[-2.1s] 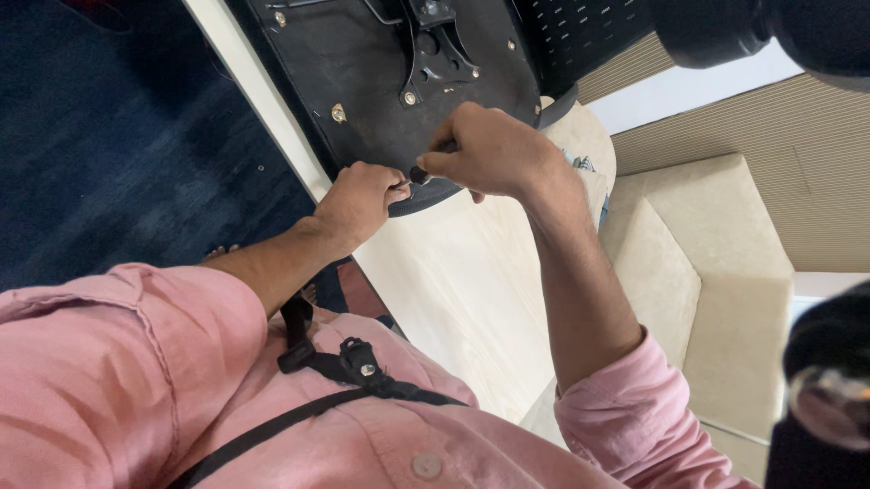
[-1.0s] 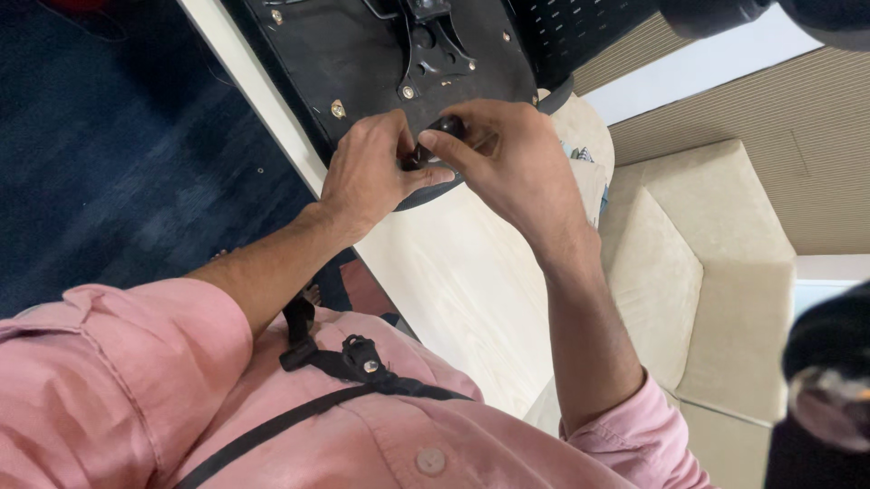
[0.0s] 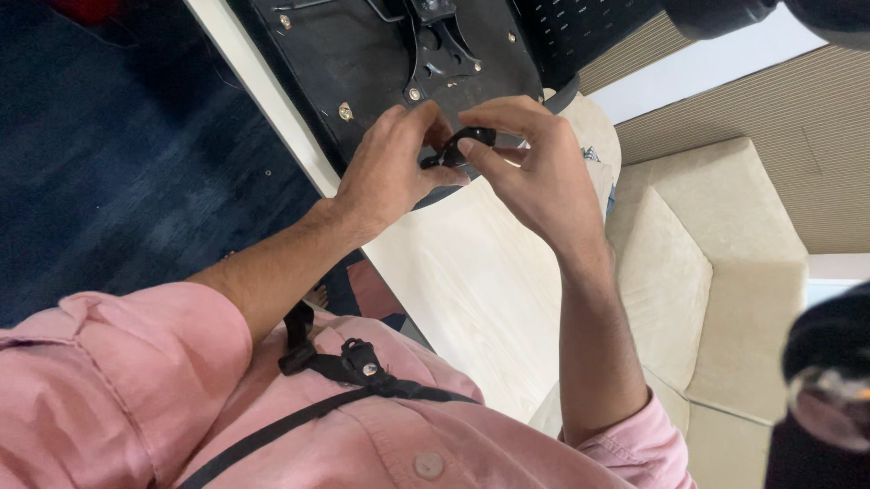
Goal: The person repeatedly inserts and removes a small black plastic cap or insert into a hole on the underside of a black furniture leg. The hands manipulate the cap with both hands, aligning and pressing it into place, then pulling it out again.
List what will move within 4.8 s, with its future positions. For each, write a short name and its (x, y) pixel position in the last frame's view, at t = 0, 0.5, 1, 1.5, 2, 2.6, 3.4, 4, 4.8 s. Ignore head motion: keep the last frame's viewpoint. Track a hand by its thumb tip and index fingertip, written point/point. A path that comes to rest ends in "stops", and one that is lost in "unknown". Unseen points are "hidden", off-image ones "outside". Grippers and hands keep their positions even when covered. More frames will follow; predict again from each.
left hand: (465, 183)/(445, 150) (471, 183)/(457, 145) (475, 189)/(457, 151) (476, 177)/(472, 139) (478, 176)/(478, 149) (485, 194)/(472, 142) (486, 184)/(481, 144) (484, 185)/(473, 151) (484, 174)/(476, 131)
right hand: (466, 144)/(464, 115) (477, 150)/(461, 117) (471, 151)/(471, 124) (480, 157)/(464, 126) (468, 161)/(466, 127) (482, 146)/(497, 151) (495, 158)/(497, 137) (496, 135)/(510, 148) (498, 155)/(501, 132)

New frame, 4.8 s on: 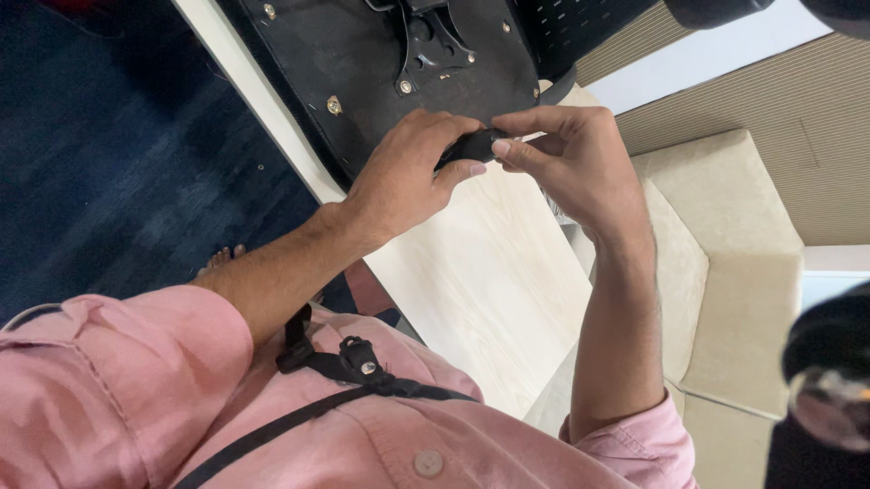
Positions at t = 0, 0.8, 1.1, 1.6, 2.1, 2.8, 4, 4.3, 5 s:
black-handled screwdriver: (465, 148) (470, 150) (468, 156) (469, 157) (466, 150) (450, 156) (446, 159) (447, 158) (458, 159)
left hand: (485, 168)/(477, 124) (489, 175)/(482, 147) (491, 177)/(476, 125) (489, 182)/(477, 136) (484, 171)/(470, 149) (395, 184)/(393, 192) (389, 189)/(388, 196) (395, 190)/(389, 196) (398, 190)/(400, 191)
right hand: (499, 149)/(503, 126) (492, 153)/(494, 124) (495, 152)/(503, 132) (486, 138)/(509, 153) (475, 151)/(485, 117) (477, 150)/(486, 122) (458, 125)/(489, 165) (464, 119)/(492, 166) (483, 117)/(502, 163)

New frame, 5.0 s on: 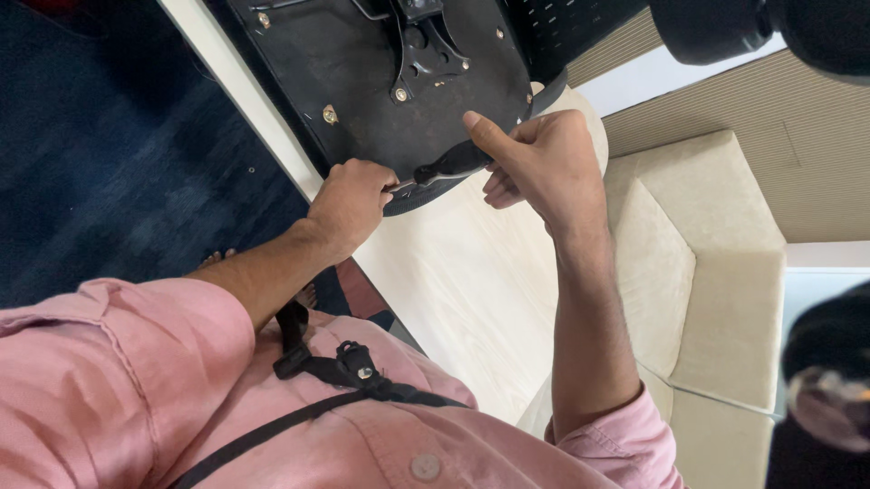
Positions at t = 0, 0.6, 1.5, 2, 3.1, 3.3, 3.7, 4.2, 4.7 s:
left hand: (392, 193)/(394, 194) (393, 198)/(390, 196) (390, 196)/(386, 191) (388, 201)/(386, 193) (459, 178)/(451, 156) (457, 179)/(451, 156) (452, 178)/(459, 153) (451, 182)/(456, 160) (497, 186)/(477, 170)
right hand: (476, 122)/(496, 166) (487, 157)/(495, 150) (482, 170)/(488, 140) (467, 136)/(484, 163) (481, 138)/(498, 159) (480, 137)/(500, 163) (482, 125)/(501, 173) (477, 170)/(480, 136) (475, 170)/(479, 145)

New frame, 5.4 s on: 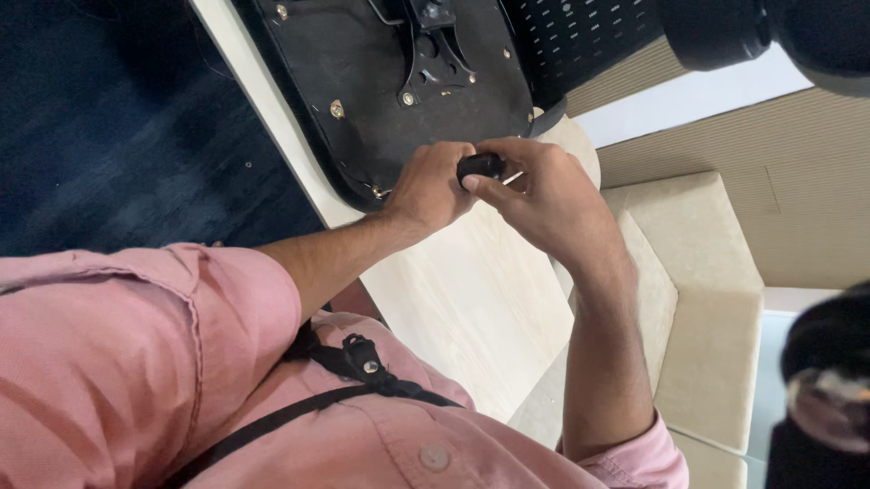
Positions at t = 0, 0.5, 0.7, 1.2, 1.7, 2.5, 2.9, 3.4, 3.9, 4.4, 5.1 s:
left hand: (483, 179)/(475, 177) (482, 190)/(468, 183) (486, 188)/(467, 183) (482, 191)/(476, 187) (480, 190)/(466, 190) (482, 188)/(473, 183) (480, 196)/(467, 175) (472, 197)/(464, 190) (482, 200)/(473, 184) stops
right hand: (468, 182)/(483, 151) (472, 169)/(491, 192) (470, 163)/(492, 197) (471, 152)/(497, 201) (479, 177)/(485, 166) (462, 173)/(483, 160) (465, 157)/(497, 188) (468, 182)/(476, 155) (473, 153)/(492, 211) (481, 165)/(492, 158) (484, 172)/(494, 163)

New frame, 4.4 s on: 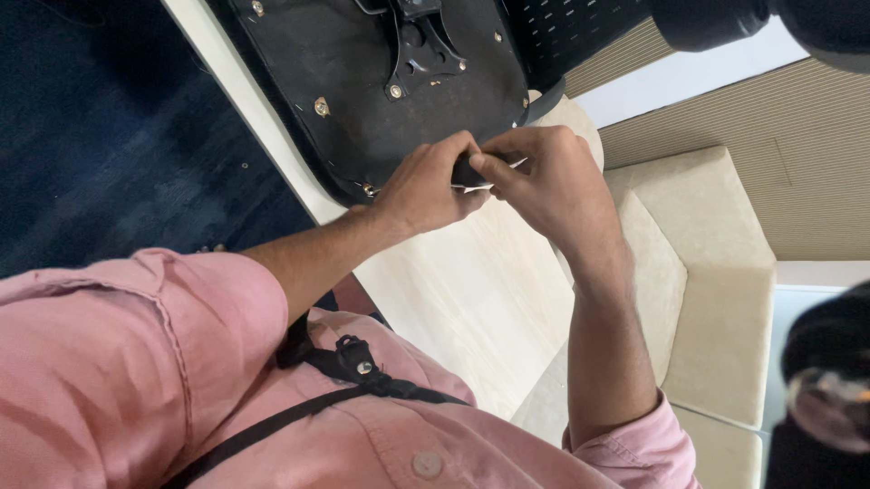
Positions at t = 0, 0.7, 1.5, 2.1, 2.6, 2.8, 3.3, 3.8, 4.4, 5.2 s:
left hand: (488, 193)/(479, 168) (487, 191)/(475, 169) (492, 190)/(478, 153) (486, 191)/(485, 138) (489, 188)/(489, 134) (489, 189)/(482, 136) (488, 190)/(480, 147) (492, 187)/(485, 140) (489, 185)/(497, 129) (495, 190)/(493, 112)
right hand: (479, 158)/(490, 150) (482, 165)/(492, 156) (490, 151)/(501, 149) (493, 169)/(496, 140) (488, 178)/(503, 150) (487, 178)/(509, 156) (495, 165)/(508, 147) (492, 159)/(500, 137) (492, 163)/(505, 136) (487, 174)/(504, 155)

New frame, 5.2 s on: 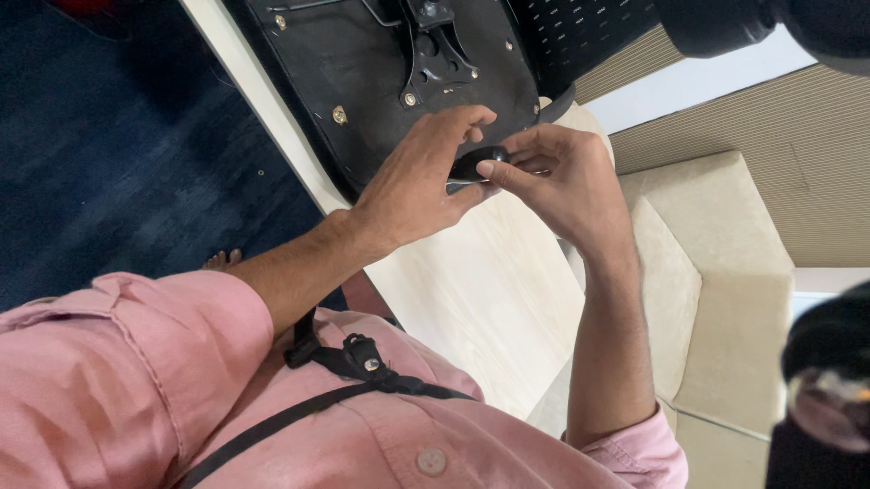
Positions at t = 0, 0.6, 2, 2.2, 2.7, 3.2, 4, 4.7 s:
black-handled screwdriver: (470, 164) (469, 163) (470, 166) (467, 166) (461, 155) (455, 165) (442, 169) (455, 159)
left hand: (494, 190)/(491, 111) (487, 190)/(489, 130) (489, 193)/(482, 129) (479, 188)/(484, 131) (482, 181)/(476, 136) (429, 191)/(421, 185) (396, 189)/(393, 192) (474, 181)/(459, 129)
right hand: (486, 173)/(504, 154) (490, 165)/(504, 148) (486, 170)/(496, 147) (485, 163)/(498, 150) (484, 163)/(481, 130) (480, 159)/(497, 152) (460, 144)/(483, 167) (469, 171)/(473, 135)

